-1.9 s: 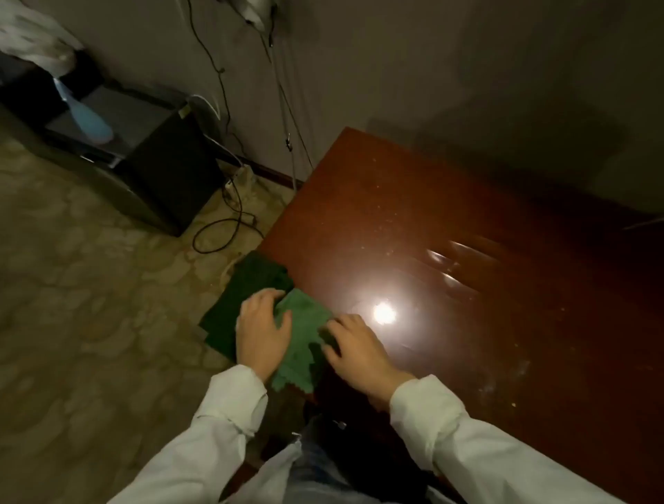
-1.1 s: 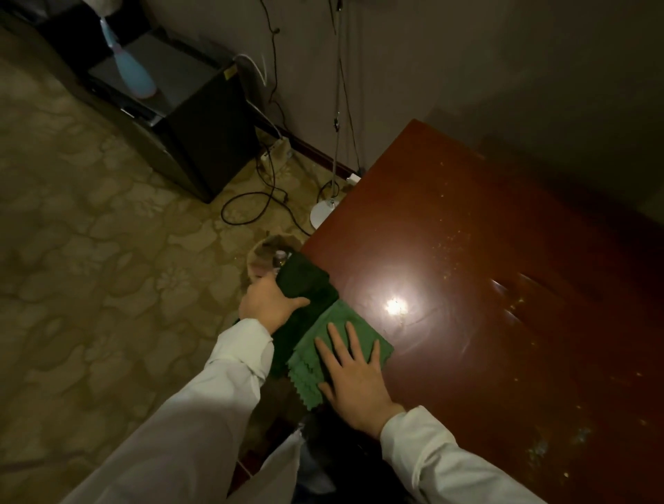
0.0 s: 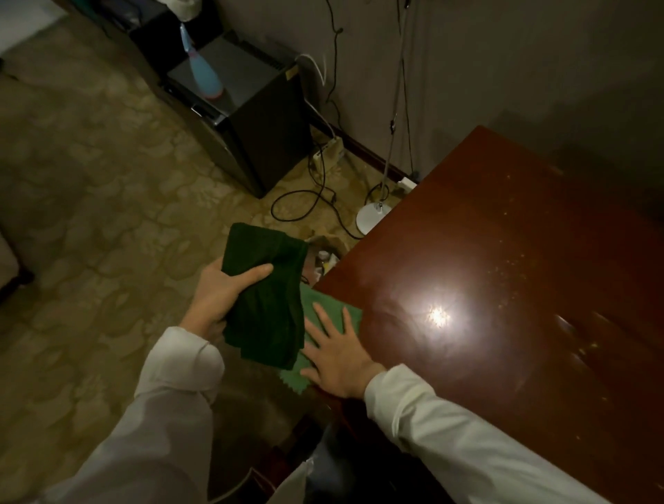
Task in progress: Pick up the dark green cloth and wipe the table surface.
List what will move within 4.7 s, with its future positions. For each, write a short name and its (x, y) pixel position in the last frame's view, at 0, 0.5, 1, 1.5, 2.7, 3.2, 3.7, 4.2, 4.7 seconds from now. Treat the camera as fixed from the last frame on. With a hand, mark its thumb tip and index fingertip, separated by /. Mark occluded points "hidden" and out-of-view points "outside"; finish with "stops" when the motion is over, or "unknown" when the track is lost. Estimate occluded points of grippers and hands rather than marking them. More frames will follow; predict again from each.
dark green cloth: (265, 295) (258, 311) (319, 315) (468, 278) (400, 285) (393, 269) (432, 275) (486, 265) (456, 312)
light green cloth with zigzag edges: (321, 335) (322, 340) (363, 311) (321, 316) (331, 339) stops
left hand: (270, 268)/(259, 254) (262, 282)/(255, 270) (321, 286)/(318, 271) (390, 290)/(372, 277) (359, 306)/(330, 275) (358, 311)/(331, 279) (368, 297)/(346, 251) (395, 254)/(382, 219) (399, 233)/(379, 214)
right hand: (300, 368)/(289, 331) (308, 391)/(294, 360) (361, 294)/(345, 291) (456, 315)/(475, 268) (368, 300)/(365, 266) (365, 280)/(360, 248) (403, 278)/(412, 246) (457, 256)/(471, 230) (424, 308)/(435, 278)

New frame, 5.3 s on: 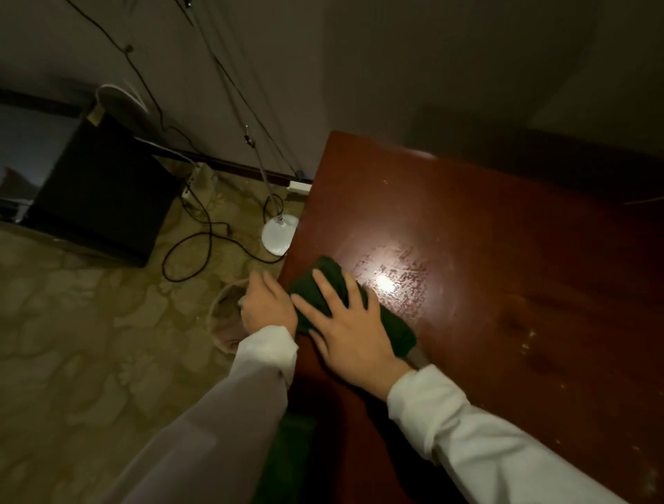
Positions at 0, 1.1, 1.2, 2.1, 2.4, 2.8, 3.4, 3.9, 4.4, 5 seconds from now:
dark green cloth: (347, 311) (374, 195) (332, 217) (381, 225) (470, 196) (395, 237) (370, 363) (398, 368) (438, 332) (442, 433)
left hand: (262, 271)/(268, 286) (292, 261)/(274, 274) (293, 261)/(273, 273) (293, 262)/(274, 275) (294, 261)/(275, 276) (294, 261)/(272, 274) (292, 261)/(273, 275) (290, 264)/(272, 274) (295, 282)/(271, 278) (356, 378)/(352, 338)
right hand: (311, 333)/(298, 294) (343, 208)/(338, 170) (304, 239)/(289, 203) (358, 243)/(345, 209) (440, 193)/(457, 161) (368, 251)/(363, 215) (342, 390)/(330, 347) (368, 386)/(366, 338) (404, 333)/(412, 293) (418, 453)/(401, 404)

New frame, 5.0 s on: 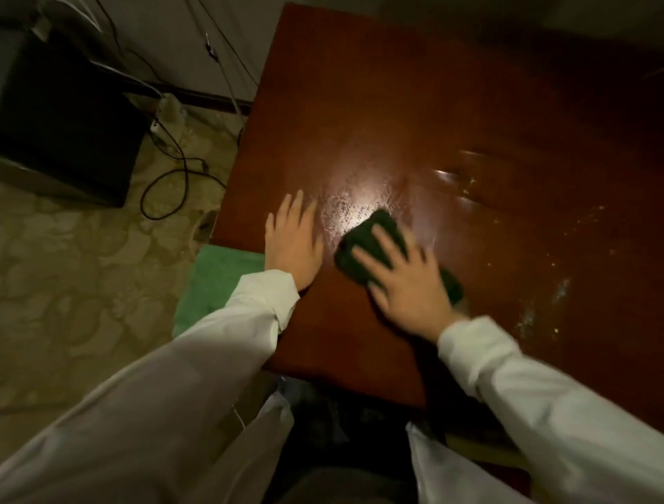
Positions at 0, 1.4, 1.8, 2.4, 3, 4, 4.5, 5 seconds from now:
dark green cloth: (392, 264) (461, 189) (396, 215) (451, 181) (512, 153) (396, 63) (469, 79) (526, 100)
left hand: (317, 229)/(312, 195) (329, 228)/(309, 205) (335, 221)/(323, 194) (373, 179)/(368, 146) (389, 136)/(378, 100) (390, 133)/(371, 100) stops
right hand: (372, 283)/(357, 246) (433, 212)/(425, 174) (361, 227)/(365, 187) (416, 183)/(426, 144) (478, 148)/(492, 114) (369, 71)/(365, 35) (439, 72)/(457, 36) (495, 90)/(522, 59)

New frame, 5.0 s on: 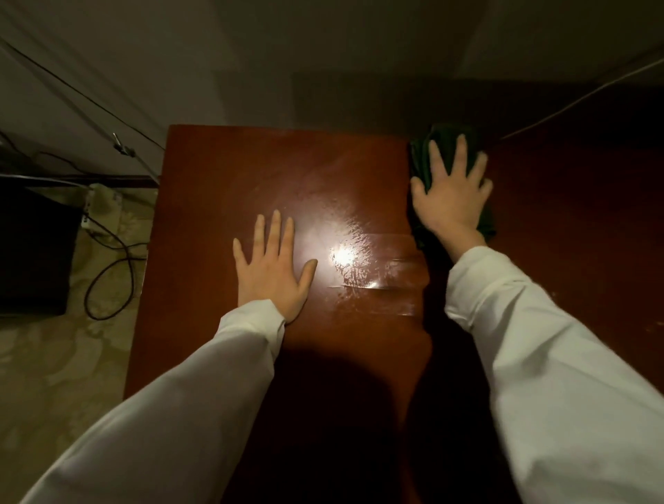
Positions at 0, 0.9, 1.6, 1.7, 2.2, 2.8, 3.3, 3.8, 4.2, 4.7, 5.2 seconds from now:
dark green cloth: (451, 187) (394, 338) (379, 495) outside outside outside outside outside outside (551, 357) (518, 313)
left hand: (312, 256)/(287, 216) (311, 256)/(289, 222) (336, 461)/(327, 416) (344, 477)/(336, 427) (344, 486)/(332, 436) (365, 483)/(337, 434) (368, 480)/(341, 433) (369, 485)/(343, 435) (383, 453)/(373, 420) (396, 409)/(381, 378) (393, 410)/(381, 378)
right hand: (417, 181)/(437, 145) (360, 340)/(376, 297) outside/(346, 452) outside/(348, 473) outside/(377, 489) outside/(444, 475) (564, 479)/(602, 449) outside/(515, 467) outside/(460, 481) (513, 364)/(510, 325) (485, 315)/(479, 279)

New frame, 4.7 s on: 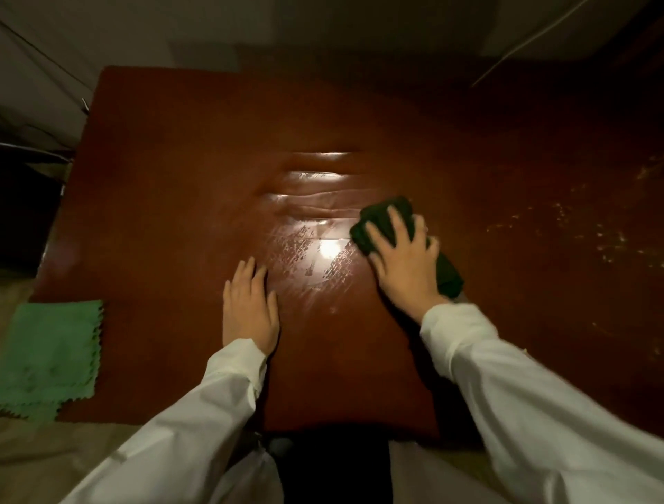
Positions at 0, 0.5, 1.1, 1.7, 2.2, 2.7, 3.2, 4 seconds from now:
dark green cloth: (403, 249) (378, 215) (359, 250) (361, 276) (399, 240) (413, 155) (382, 167) (378, 103)
left hand: (270, 290)/(261, 267) (267, 290)/(261, 266) (268, 292)/(263, 269) (294, 278)/(281, 257) (321, 206)/(309, 182) (331, 196)/(316, 172) stops
right hand: (372, 256)/(372, 225) (351, 217)/(346, 187) (336, 265)/(325, 239) (335, 295)/(325, 263) (370, 250)/(370, 216) (386, 154)/(386, 128) (356, 172)/(356, 140) (351, 109)/(350, 77)

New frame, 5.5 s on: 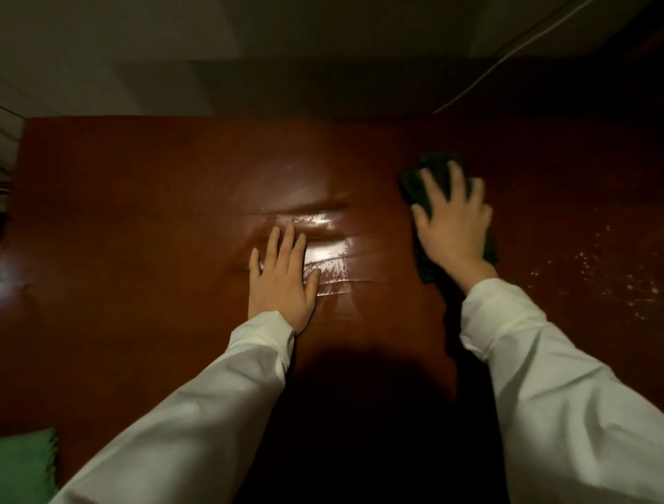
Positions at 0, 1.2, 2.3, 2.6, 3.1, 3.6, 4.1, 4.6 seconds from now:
dark green cloth: (447, 217) (386, 452) (493, 392) (489, 493) (520, 437) (561, 350) (556, 441) (549, 330)
left hand: (317, 266)/(300, 232) (349, 308)/(349, 283) (381, 442)/(372, 406) (381, 445)/(375, 407) (412, 419)/(410, 379) (423, 394)/(413, 355) (427, 402)/(407, 360) (424, 401)/(405, 362)
right hand: (412, 208)/(424, 173) (352, 463)/(366, 411) (468, 419)/(465, 372) outside/(444, 496) (496, 466)/(482, 415) (543, 380)/(521, 332) (521, 472)/(506, 420) (525, 348)/(501, 301)

